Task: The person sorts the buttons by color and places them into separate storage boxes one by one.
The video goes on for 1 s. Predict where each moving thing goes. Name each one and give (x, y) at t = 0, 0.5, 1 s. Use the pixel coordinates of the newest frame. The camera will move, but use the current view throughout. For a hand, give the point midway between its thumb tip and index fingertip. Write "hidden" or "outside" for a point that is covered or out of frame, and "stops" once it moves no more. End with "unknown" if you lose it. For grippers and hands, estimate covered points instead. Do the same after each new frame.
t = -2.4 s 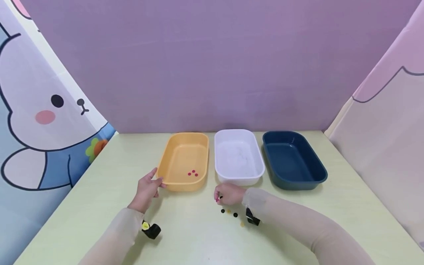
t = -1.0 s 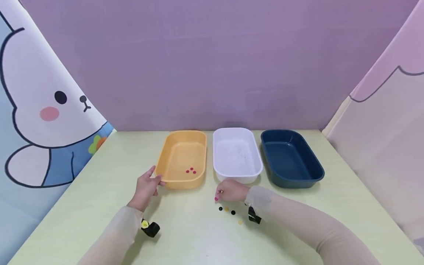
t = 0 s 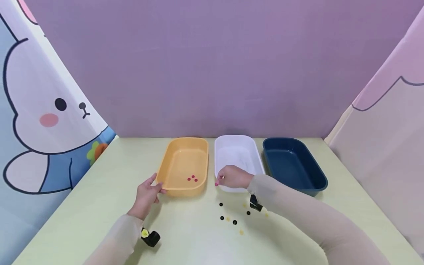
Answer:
pink button: (217, 184) (205, 172) (197, 164)
right hand: (217, 185) (205, 172) (197, 165)

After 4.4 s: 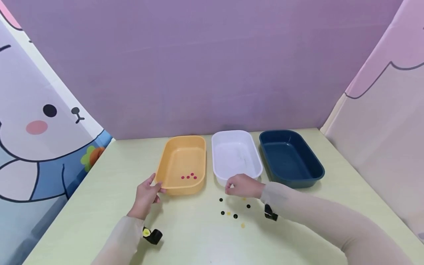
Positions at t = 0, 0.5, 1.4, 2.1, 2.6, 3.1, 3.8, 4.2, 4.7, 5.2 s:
small black button: (248, 206) (248, 206) (248, 206) (248, 206) (248, 206) (249, 207) (244, 198) (241, 191) (235, 184) (229, 171)
right hand: (225, 193) (251, 205) (264, 208) (248, 207) (248, 209) (250, 210) (246, 199) (242, 192) (236, 185) (230, 172)

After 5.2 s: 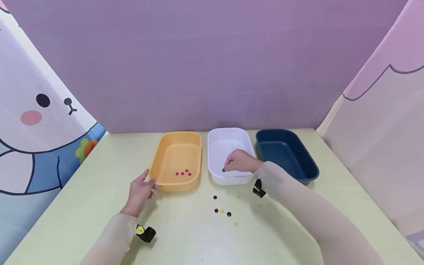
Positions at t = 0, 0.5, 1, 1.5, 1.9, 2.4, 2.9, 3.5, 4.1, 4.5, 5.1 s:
small black button: (224, 170) (220, 158) (223, 152) (223, 147) (221, 149) (220, 152) (220, 160) stops
right hand: (225, 171) (222, 159) (223, 153) (224, 148) (222, 149) (221, 152) (221, 153) (216, 151) (218, 175) (222, 186) (232, 204)

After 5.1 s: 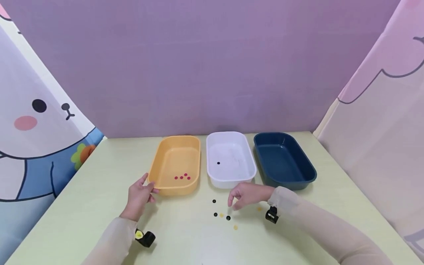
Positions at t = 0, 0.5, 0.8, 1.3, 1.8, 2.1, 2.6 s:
right hand: (231, 208) (233, 213) (231, 215) (229, 219) stops

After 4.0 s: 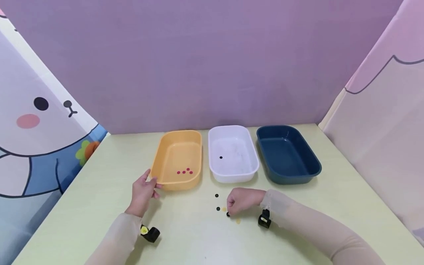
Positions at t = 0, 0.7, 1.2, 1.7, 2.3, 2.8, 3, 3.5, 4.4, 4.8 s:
black button: (229, 214) (232, 207) (234, 199) (234, 190) (231, 173) (229, 165) (228, 162) (227, 160) (220, 151) (221, 145)
right hand: (232, 215) (235, 208) (236, 202) (236, 191) (232, 175) (229, 167) (229, 164) (227, 161) (221, 153) (222, 146)

